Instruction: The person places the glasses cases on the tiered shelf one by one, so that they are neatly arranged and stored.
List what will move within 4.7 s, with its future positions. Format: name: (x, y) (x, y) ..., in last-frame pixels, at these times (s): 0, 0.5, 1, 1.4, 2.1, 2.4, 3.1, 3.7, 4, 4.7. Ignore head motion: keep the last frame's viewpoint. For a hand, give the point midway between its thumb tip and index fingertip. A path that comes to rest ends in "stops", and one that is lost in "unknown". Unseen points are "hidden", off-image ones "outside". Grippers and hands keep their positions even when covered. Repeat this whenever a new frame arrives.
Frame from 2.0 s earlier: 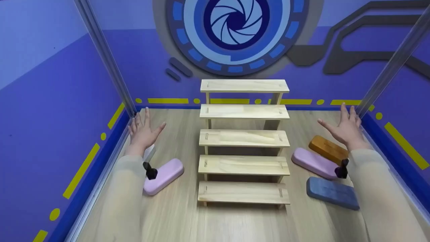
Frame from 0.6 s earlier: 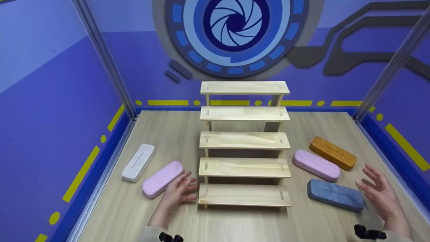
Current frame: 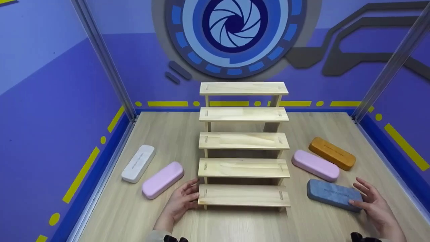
blue glasses case: (335, 195) (335, 195) (335, 194) (335, 194) (339, 191) (341, 186) (340, 165) (331, 136) (327, 118) (297, 93)
right hand: (354, 187) (350, 195) (349, 199) (349, 196) (356, 191) (358, 188) (359, 170) (352, 142) (349, 124) (317, 96)

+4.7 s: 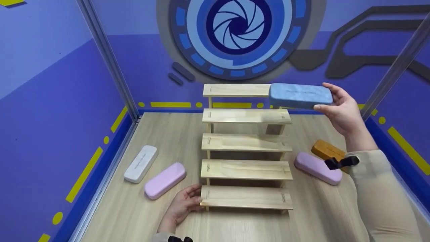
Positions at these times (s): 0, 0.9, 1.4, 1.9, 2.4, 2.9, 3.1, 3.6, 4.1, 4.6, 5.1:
blue glasses case: (301, 95) (267, 80) (253, 83) stops
right hand: (321, 98) (284, 80) (270, 81) (269, 84) (269, 85) (269, 85) (269, 85) (270, 85) (277, 85) (292, 86) (308, 100)

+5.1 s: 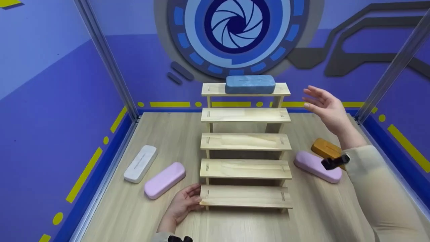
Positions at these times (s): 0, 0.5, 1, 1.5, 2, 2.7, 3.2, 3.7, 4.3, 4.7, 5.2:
pink glasses case: (317, 167) (317, 167) (317, 167) (317, 167) (317, 167) (318, 165) (317, 164) (316, 161) (323, 154) (326, 148) (331, 132)
right hand: (307, 99) (324, 122) (338, 145) (340, 158) (335, 166) (329, 172) (330, 171) (330, 167) (336, 161) (343, 154) (350, 142)

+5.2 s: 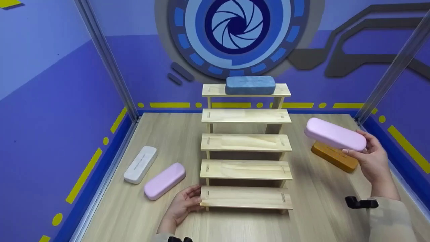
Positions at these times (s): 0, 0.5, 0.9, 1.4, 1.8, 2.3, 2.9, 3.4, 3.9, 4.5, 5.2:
pink glasses case: (335, 135) (330, 124) (314, 116) (292, 114) (274, 112) (259, 111) (252, 111) stops
right hand: (351, 143) (345, 131) (330, 123) (308, 118) (289, 115) (274, 113) (267, 112) (266, 114) (266, 114) (266, 114) (276, 115)

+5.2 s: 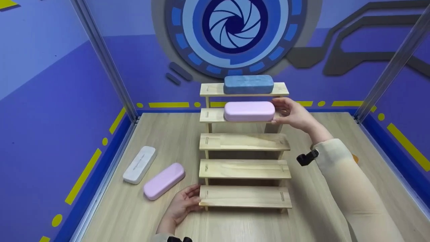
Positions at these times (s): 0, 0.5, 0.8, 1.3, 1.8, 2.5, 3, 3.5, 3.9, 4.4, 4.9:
orange-brown glasses case: (355, 159) (355, 159) (355, 159) (355, 159) (355, 159) (333, 153) (333, 152) (334, 151) (335, 146) (338, 135) (340, 124)
right hand: (274, 114) (291, 115) (303, 118) (332, 129) unknown

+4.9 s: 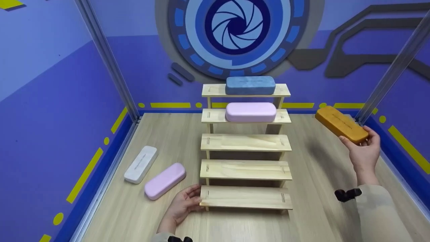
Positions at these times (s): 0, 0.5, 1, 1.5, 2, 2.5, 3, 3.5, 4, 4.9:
orange-brown glasses case: (342, 125) (348, 117) (338, 113) (314, 118) (281, 128) (256, 135) (252, 138) stops
right hand: (353, 134) (361, 128) (354, 125) (332, 127) (300, 133) (273, 138) (268, 139) (267, 140) (267, 141) (281, 144)

